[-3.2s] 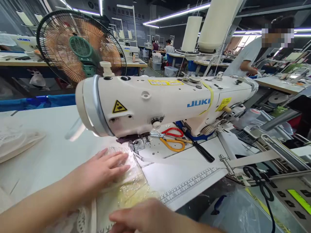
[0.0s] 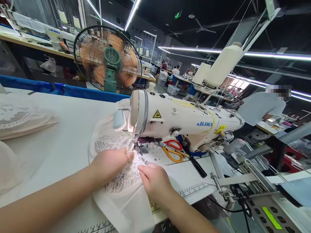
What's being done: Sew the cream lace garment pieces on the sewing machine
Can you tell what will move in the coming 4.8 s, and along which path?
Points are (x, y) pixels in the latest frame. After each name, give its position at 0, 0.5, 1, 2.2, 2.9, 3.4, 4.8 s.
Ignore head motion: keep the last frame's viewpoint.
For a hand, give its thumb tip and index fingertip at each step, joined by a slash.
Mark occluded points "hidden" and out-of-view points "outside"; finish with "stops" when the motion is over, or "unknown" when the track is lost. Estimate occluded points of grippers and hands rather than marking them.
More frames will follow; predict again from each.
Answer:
cream lace garment piece: (121, 181) (119, 178) (123, 181) (126, 178) (126, 170) (123, 167) (130, 164)
left hand: (112, 163)/(127, 156) (116, 158)/(130, 154) (129, 156)/(129, 155) (126, 154)/(124, 158) (111, 169)/(119, 142) (112, 154)/(116, 139) (126, 146)/(126, 146)
right hand: (141, 174)/(139, 178) (136, 177)/(134, 170) (140, 170)/(136, 165) (149, 179)/(142, 173) (147, 181)/(136, 166) (144, 180)/(136, 154) (154, 186)/(144, 177)

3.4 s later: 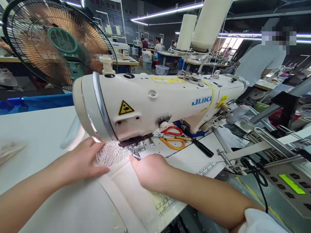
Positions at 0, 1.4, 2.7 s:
cream lace garment piece: (119, 175) (124, 172) (118, 157)
left hand: (103, 166)/(105, 145) (113, 155)/(116, 152) (119, 178)/(128, 177)
right hand: (146, 183)/(131, 156) (158, 187)/(145, 179) (148, 178)/(134, 167)

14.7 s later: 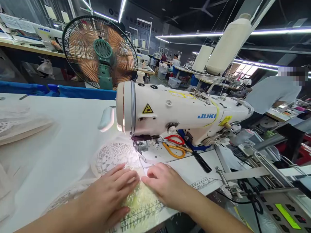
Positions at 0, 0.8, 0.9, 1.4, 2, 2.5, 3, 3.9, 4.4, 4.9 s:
cream lace garment piece: (102, 172) (106, 164) (106, 166) (101, 172) (94, 170) (101, 176) (113, 180) (120, 180) (121, 179) (120, 171)
left hand: (124, 200)/(142, 183) (124, 169)/(137, 163) (123, 165)/(136, 159) (122, 152)/(131, 147) (113, 155)/(111, 164) (122, 144)/(113, 150) (116, 153)/(121, 155) (123, 155)/(127, 156) (125, 152)/(128, 153) (122, 143)/(125, 145)
right hand: (153, 186)/(143, 183) (151, 183)/(137, 159) (149, 181)/(136, 157) (148, 181)/(136, 158) (135, 189)/(132, 180) (102, 213)/(108, 191) (117, 200)/(122, 203) (135, 189)/(140, 196) (136, 184)/(141, 191) (135, 177)/(134, 180)

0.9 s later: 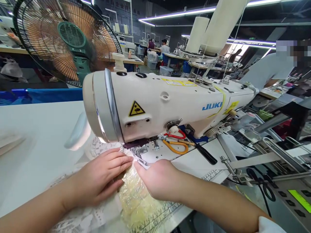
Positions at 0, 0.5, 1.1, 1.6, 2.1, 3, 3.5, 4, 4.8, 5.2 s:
cream lace garment piece: (100, 181) (94, 189) (84, 190) (93, 198) (111, 195) (120, 192) (121, 191) (119, 181) (120, 178) (121, 176)
left hand: (120, 176)/(134, 166) (117, 161)/(128, 152) (106, 167)/(106, 177) (114, 153)/(104, 162) (110, 163)/(117, 162) (120, 163)/(124, 162) (121, 160)/(125, 158) (115, 149)/(121, 149) (110, 178)/(108, 150) (109, 166)/(107, 146)
right hand: (153, 187)/(135, 162) (152, 187)/(135, 162) (138, 201)/(134, 189) outside/(106, 210) (118, 218)/(125, 219) (139, 200)/(145, 206) (139, 194)/(145, 200) (136, 186)/(136, 188) (134, 194)/(141, 186) (134, 185)/(137, 179)

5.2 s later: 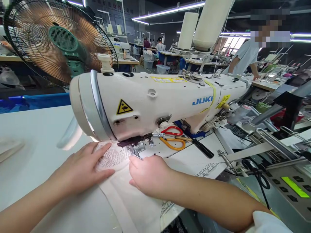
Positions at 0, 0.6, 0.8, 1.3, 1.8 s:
left hand: (108, 166)/(105, 147) (111, 157)/(105, 150) (111, 155)/(105, 151) (110, 154)/(104, 152) (110, 147)/(103, 151)
right hand: (133, 183)/(136, 177) (128, 192)/(135, 180) (128, 192)/(136, 182) (127, 196)/(138, 182) (137, 196)/(142, 178)

